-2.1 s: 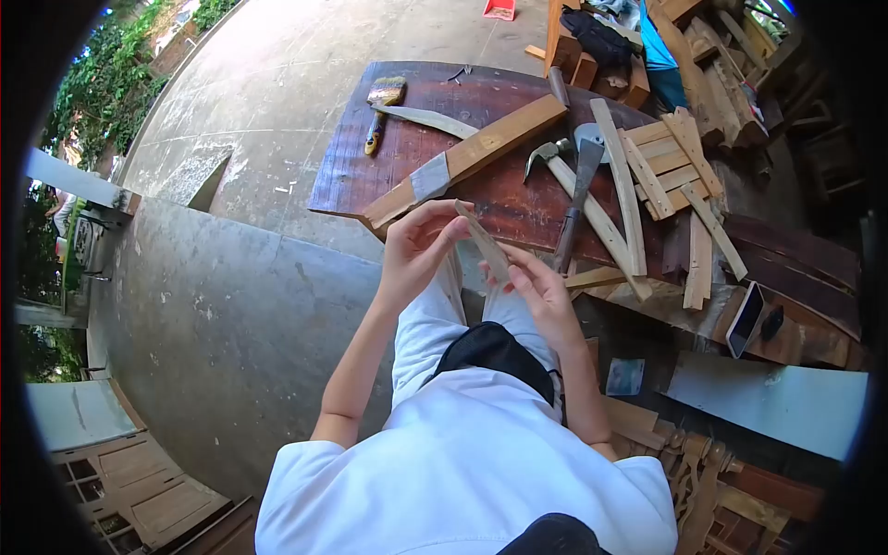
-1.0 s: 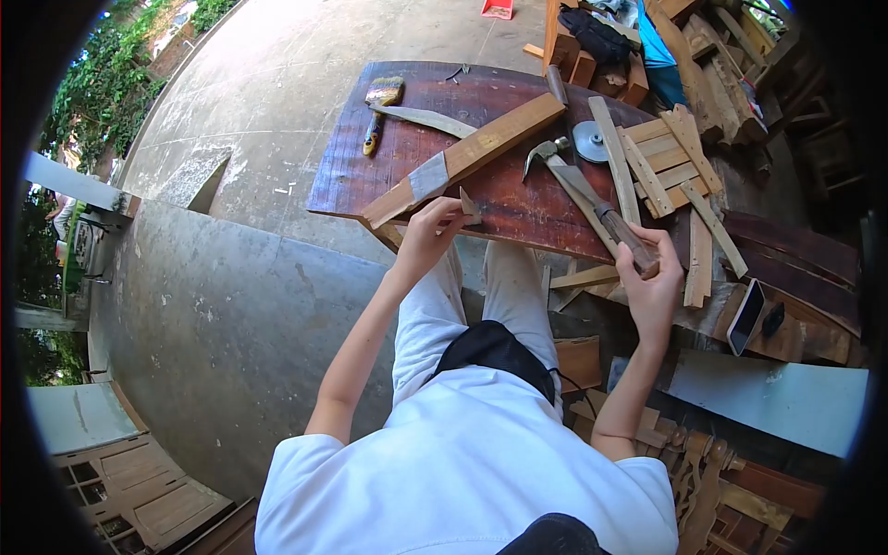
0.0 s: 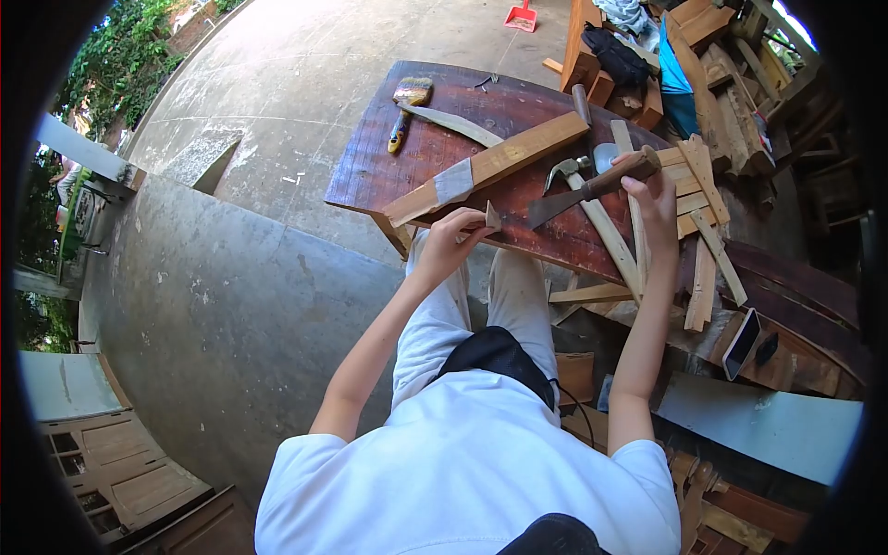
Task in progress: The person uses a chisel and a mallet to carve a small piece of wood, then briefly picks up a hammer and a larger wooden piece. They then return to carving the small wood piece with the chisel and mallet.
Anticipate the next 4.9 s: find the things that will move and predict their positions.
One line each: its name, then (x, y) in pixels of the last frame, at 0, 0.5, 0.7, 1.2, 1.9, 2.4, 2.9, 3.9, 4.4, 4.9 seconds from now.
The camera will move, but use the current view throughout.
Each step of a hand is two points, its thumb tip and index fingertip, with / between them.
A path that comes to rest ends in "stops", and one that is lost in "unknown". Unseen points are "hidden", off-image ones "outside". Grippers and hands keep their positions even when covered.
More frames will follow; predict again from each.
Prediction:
wide chisel with wooden handle: (590, 189) (565, 194) (556, 180) (548, 192) (530, 163) (529, 156) (530, 155) (524, 159) (531, 158) (520, 151)
right hand: (625, 181)/(620, 160) (550, 179)/(575, 188) (538, 156)/(555, 174) (531, 146)/(541, 152) (517, 95)/(522, 118) (499, 108)/(510, 123) (500, 112)/(511, 125) (486, 120)/(504, 126) (492, 124)/(508, 129) (484, 114)/(498, 122)

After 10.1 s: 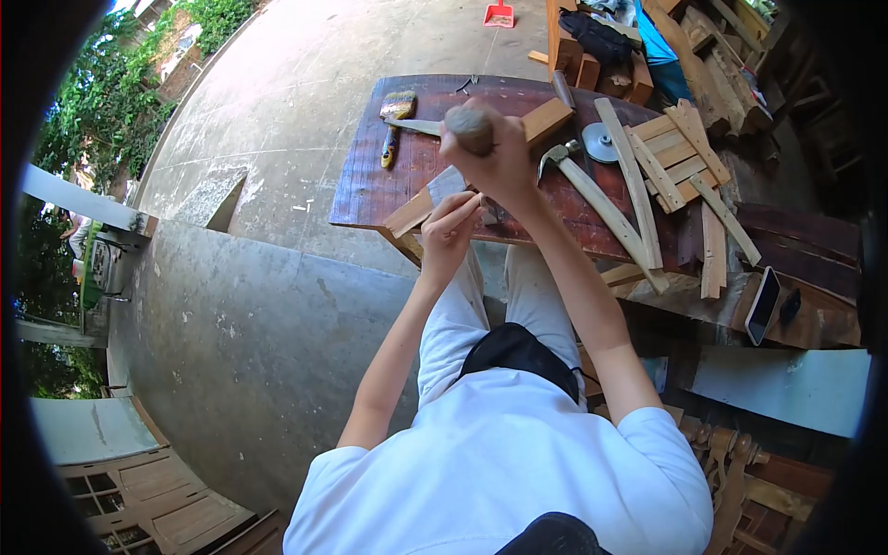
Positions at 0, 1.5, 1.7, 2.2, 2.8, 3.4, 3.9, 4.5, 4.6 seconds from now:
wide chisel with wooden handle: (476, 153) (497, 156) (501, 155) (508, 155) (505, 157) (514, 156) (522, 159) (525, 161) (513, 162)
right hand: (443, 130)/(455, 135) (464, 133)/(477, 141) (465, 130)/(479, 140) (476, 134)/(488, 132) (477, 138)/(489, 139) (488, 134)/(498, 140) (492, 133)/(502, 138) (489, 137)/(502, 137) (485, 139)/(497, 141)

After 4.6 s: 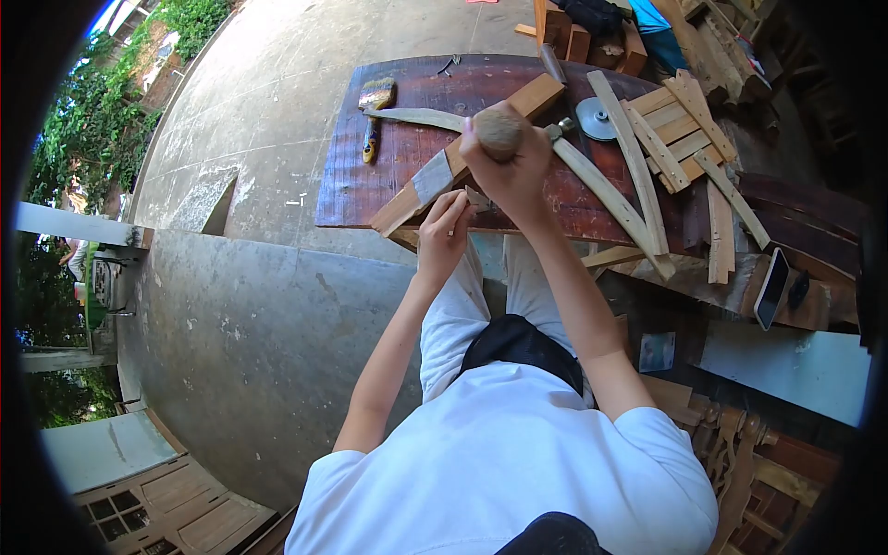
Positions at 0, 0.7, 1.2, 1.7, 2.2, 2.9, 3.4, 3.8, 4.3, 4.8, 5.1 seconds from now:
small tapered wood piece: (477, 200) (450, 202) (464, 211) (488, 201) (497, 203) (498, 199) (499, 199) (503, 207) (509, 217) stops
wide chisel with wooden handle: (497, 155) (543, 178) (567, 249) (581, 253) (588, 233) (540, 200) (535, 194) (532, 190) (535, 177) (554, 148) (538, 143)
left hand: (471, 208)/(470, 192) (437, 206)/(444, 192) (463, 228)/(458, 199) (490, 209)/(483, 195) (498, 231)/(491, 206) stops
right hand: (463, 131)/(477, 133) (542, 138)/(548, 148) (598, 267)/(590, 250) (605, 264)/(596, 248) (596, 209)/(603, 228) (547, 160)/(563, 194) (538, 152)/(555, 185) (532, 147)/(549, 178) (532, 131)/(551, 162) (511, 130)/(523, 134) (554, 189)/(556, 158)

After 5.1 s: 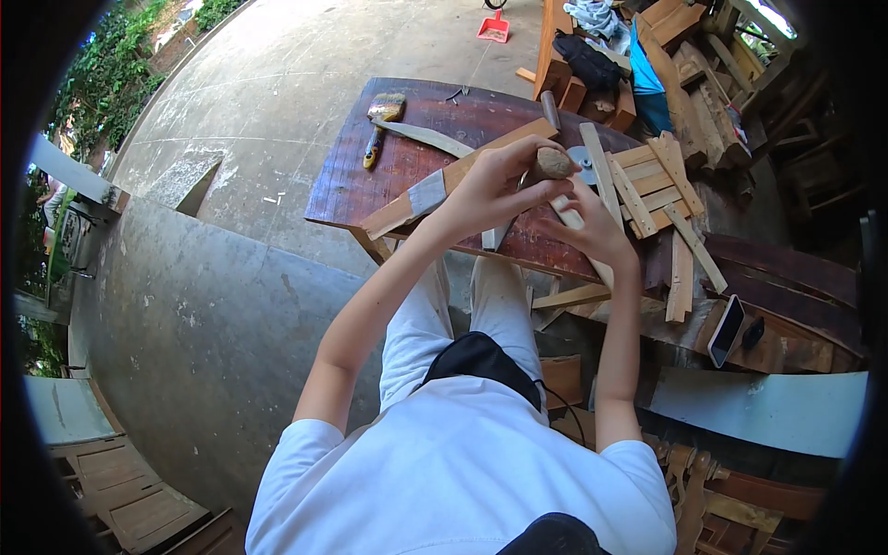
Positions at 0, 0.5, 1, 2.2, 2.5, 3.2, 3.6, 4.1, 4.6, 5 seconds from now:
claw hammer with wooden handle: (573, 219) (570, 215) (600, 211) (624, 276) (623, 278) (618, 277) (569, 251) (582, 246) (652, 229) (671, 230)
left hand: (558, 188)/(569, 162) (565, 191)/(567, 175) (559, 194)/(557, 166) (552, 197)/(557, 171) (551, 199)/(555, 176) (550, 195)/(551, 176) (548, 194)/(549, 177) (555, 193)/(557, 173) (554, 199)/(556, 178) (548, 197)/(549, 174)
right hand: (542, 215)/(547, 190) (556, 218)/(572, 206) (611, 188)/(595, 207) (630, 275)/(607, 269) (629, 276)/(605, 270) (623, 276)/(600, 272) (553, 247)/(569, 225) (568, 228)/(575, 213) (648, 238)/(639, 220) (669, 226)/(659, 206)

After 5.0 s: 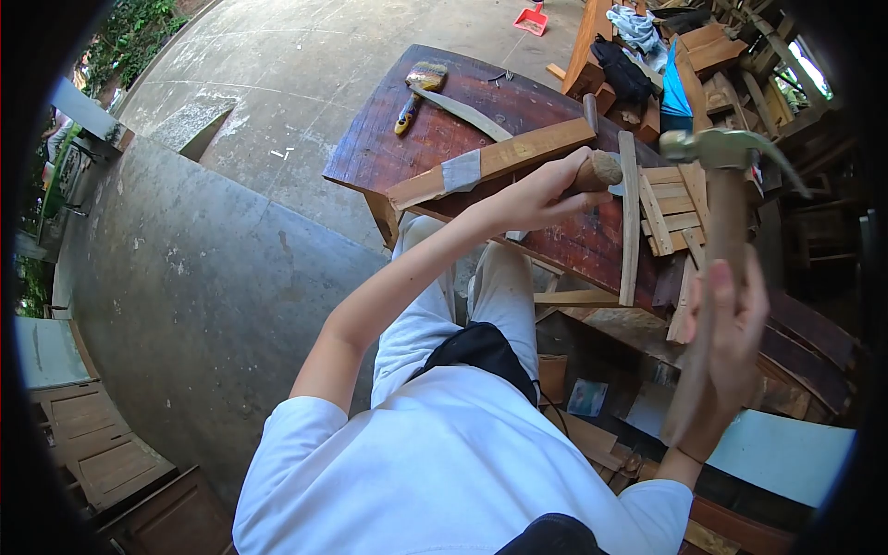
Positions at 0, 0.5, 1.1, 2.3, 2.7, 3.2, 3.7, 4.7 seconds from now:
claw hammer with wooden handle: (721, 264) (785, 251) (694, 259) (687, 257) (677, 277) (730, 278) (759, 293) (639, 245)
right hand: (721, 259)/(710, 238) (777, 252)/(759, 226) (702, 246)/(694, 230) (686, 245)/(681, 236) (686, 278)/(687, 257) (701, 286)/(702, 260) (753, 297)/(757, 265) (635, 231)/(660, 204)

